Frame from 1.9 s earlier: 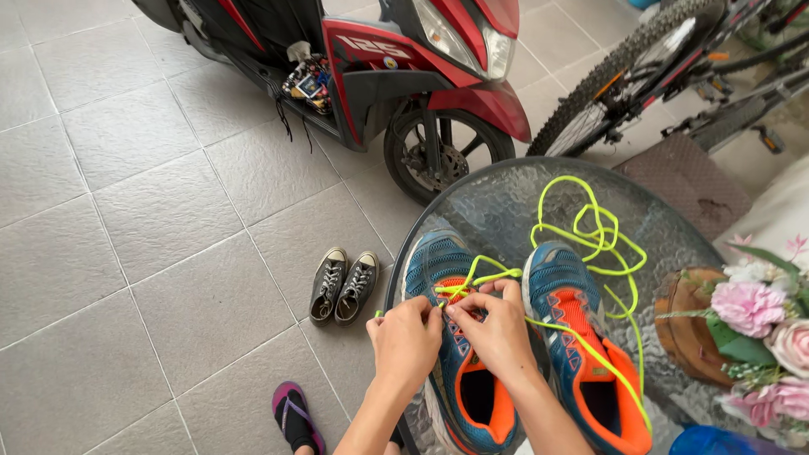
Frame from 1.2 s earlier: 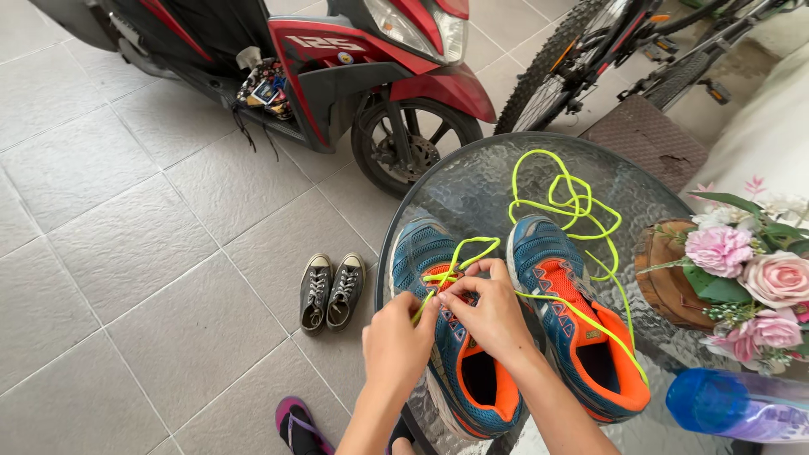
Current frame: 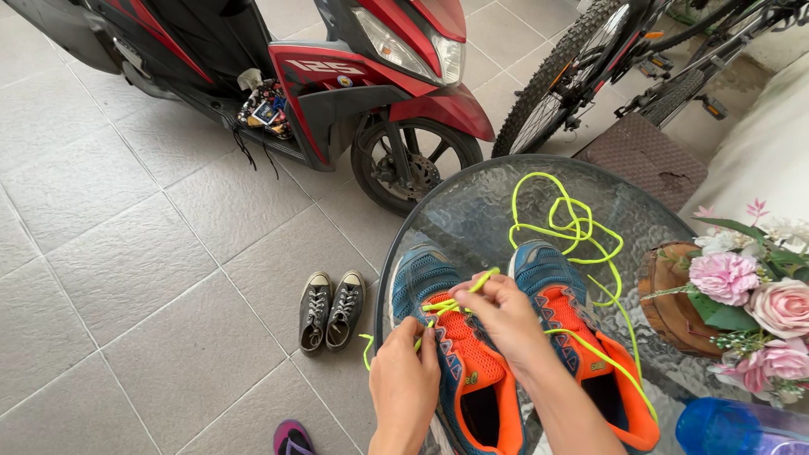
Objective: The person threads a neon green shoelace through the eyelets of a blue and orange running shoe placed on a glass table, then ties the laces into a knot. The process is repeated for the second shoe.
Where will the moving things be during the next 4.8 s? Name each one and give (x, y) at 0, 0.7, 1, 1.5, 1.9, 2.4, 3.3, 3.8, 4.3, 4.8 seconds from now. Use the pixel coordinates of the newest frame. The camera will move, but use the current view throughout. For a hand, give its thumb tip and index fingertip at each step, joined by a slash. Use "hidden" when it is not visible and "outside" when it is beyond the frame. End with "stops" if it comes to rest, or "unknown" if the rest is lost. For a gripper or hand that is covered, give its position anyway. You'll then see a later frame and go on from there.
neon green shoelace: (453, 303) (461, 311) (461, 308) (456, 304) (449, 305) (444, 307) (460, 299) (457, 295) (454, 284) (457, 298)
left hand: (428, 328)/(422, 339) (425, 328)/(418, 345) (426, 328)/(420, 345) (430, 326)/(409, 320) (431, 296)/(429, 309) (406, 294)/(417, 306) (463, 316)/(459, 315) (451, 314)/(444, 310) (448, 298)/(441, 298) (449, 314)/(445, 314)
right hand: (460, 295)/(453, 294) (499, 289)/(494, 295) (511, 294)/(509, 294) (492, 265)/(478, 274) (481, 296)/(483, 279) (467, 286)/(469, 293) (464, 281)/(456, 267) (467, 276)/(464, 264) (462, 293)/(456, 294) (462, 283)/(452, 292)

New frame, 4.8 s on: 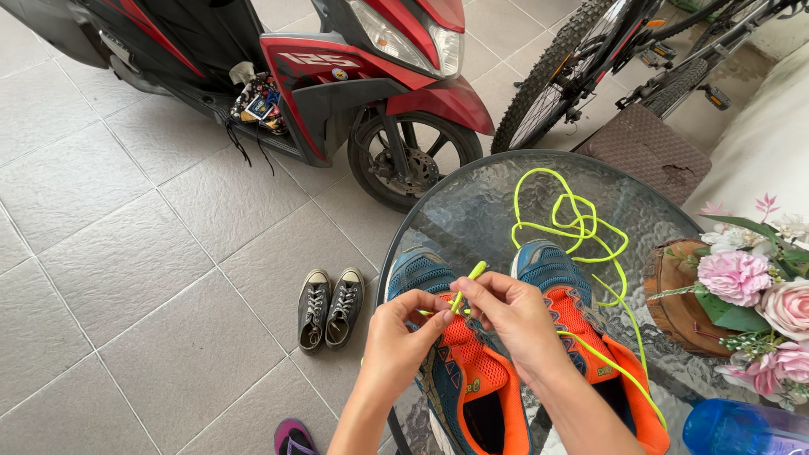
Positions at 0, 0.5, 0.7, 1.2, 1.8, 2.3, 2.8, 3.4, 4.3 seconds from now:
neon green shoelace: (459, 298) (447, 308) (451, 304) (446, 305) (434, 308) (438, 310) (439, 308) (443, 307) (450, 308)
left hand: (451, 315)/(447, 314) (426, 336)/(414, 330) (427, 336)/(411, 332) (418, 339)/(408, 344) (404, 345)/(403, 354) (391, 364)/(392, 375) (415, 344)/(414, 364) (424, 327)/(412, 349) (426, 331)/(421, 366)
right hand: (463, 282)/(453, 292) (450, 299)/(447, 302) (443, 308)/(443, 304) (428, 324)/(431, 305) (428, 325)/(435, 308) (435, 326)/(441, 300) (439, 325)/(447, 301) (460, 314)/(476, 290) (479, 298)/(489, 321)

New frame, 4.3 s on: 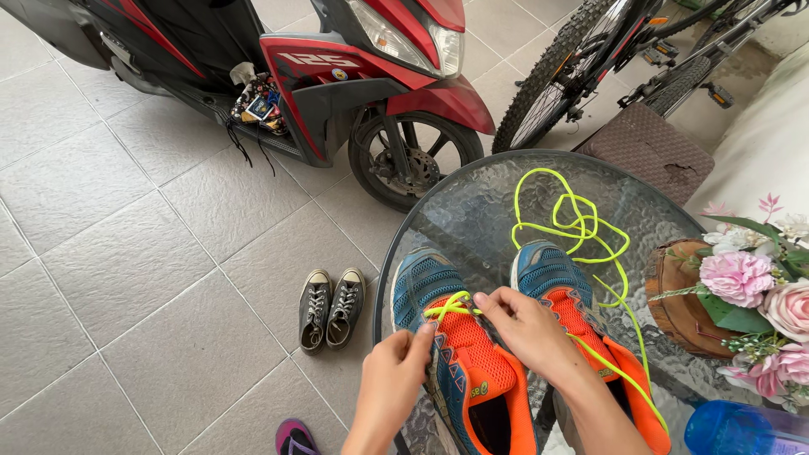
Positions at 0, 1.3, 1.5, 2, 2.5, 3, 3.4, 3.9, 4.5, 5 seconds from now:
left hand: (425, 331)/(419, 366) (428, 329)/(423, 346) (425, 335)/(420, 354) (409, 339)/(417, 350) (409, 337)/(411, 346) (409, 335)/(414, 346) (400, 331)/(402, 339) (408, 330)/(413, 340) (400, 334)/(404, 348) (397, 333)/(402, 347)
right hand: (478, 298)/(488, 321) (470, 315)/(477, 325) (476, 313)/(480, 323) (485, 311)/(484, 321) (486, 307)/(488, 313) (492, 309)/(492, 314) (498, 305)/(497, 314) (436, 337)/(453, 333) (481, 312)/(489, 315) (501, 311)/(491, 323)

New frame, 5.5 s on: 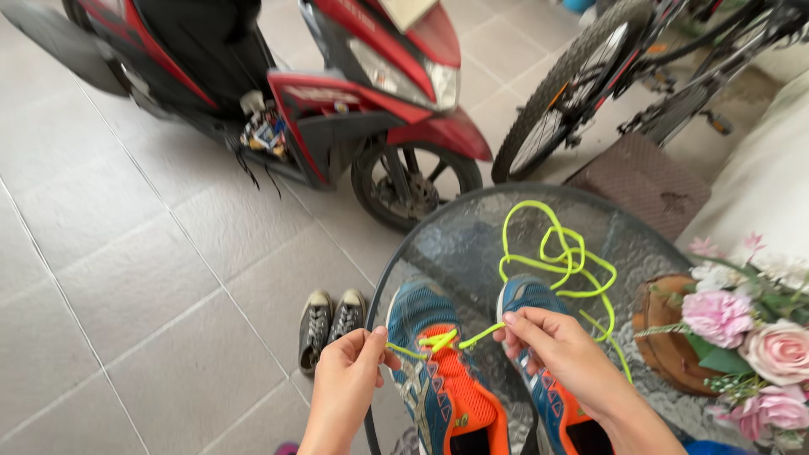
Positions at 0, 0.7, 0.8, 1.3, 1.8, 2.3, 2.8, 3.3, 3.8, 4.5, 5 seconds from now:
neon green shoelace: (440, 341) (528, 344) (507, 325) (775, 290) (550, 310) (468, 361) (456, 339) (445, 342) (444, 349) (434, 323) (444, 333)
left hand: (381, 328)/(390, 356) (493, 170)/(481, 234) (552, 120)/(519, 202) unknown
right hand: (512, 317)/(502, 342) (625, 217)/(599, 264) (655, 205)/(619, 260) unknown

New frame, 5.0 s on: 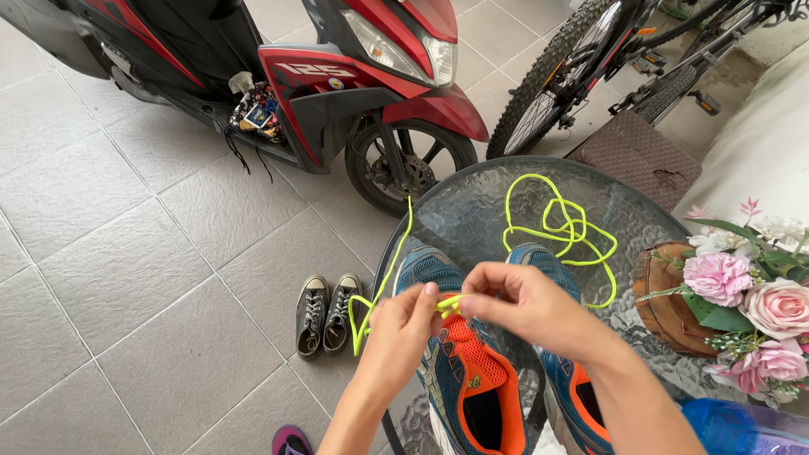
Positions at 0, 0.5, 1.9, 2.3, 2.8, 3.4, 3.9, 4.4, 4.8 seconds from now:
neon green shoelace: (447, 305) (455, 254) (450, 301) (460, 302) (468, 315) (448, 316) (443, 317) (440, 319) (435, 319)
left hand: (429, 289)/(437, 301) (395, 276)/(398, 300) (434, 291)/(430, 302) (448, 301)/(441, 314) (458, 299)/(455, 313) (461, 351)/(426, 341) (426, 347)/(425, 346) stops
right hand: (465, 303)/(464, 307) (509, 250)/(509, 241) (469, 277)/(460, 282) (477, 277)/(465, 264) (470, 310)/(465, 294) (465, 332)/(465, 326) (446, 345)/(450, 337) stops

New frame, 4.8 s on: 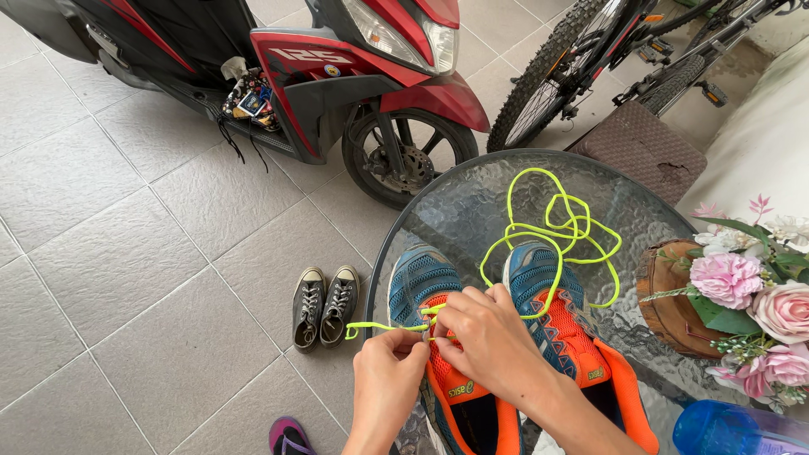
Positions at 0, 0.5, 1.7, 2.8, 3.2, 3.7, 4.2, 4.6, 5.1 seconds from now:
neon green shoelace: (434, 312) (435, 312) (447, 311) (470, 290) (481, 286) (496, 291) (457, 297) (457, 305) (458, 306)
blue and orange running shoe: (450, 350) (450, 351) (465, 346) (473, 336) (472, 338) (472, 332) (466, 339) (468, 356) (471, 353)
left hand: (422, 344)/(420, 340) (424, 335)/(425, 338) (382, 334)/(385, 337) (440, 322)/(433, 316) (438, 319)/(431, 317) (435, 324)/(432, 332) (428, 328)/(427, 336) (439, 329)/(436, 335) (422, 354)/(420, 361)
right hand: (439, 341)/(449, 337) (438, 340)/(446, 335) (499, 322)/(489, 325) (508, 232)/(488, 233) (564, 200)/(535, 199) (555, 207)/(524, 182) (456, 334)/(499, 254) (455, 338)/(471, 320) (457, 335)/(469, 330)

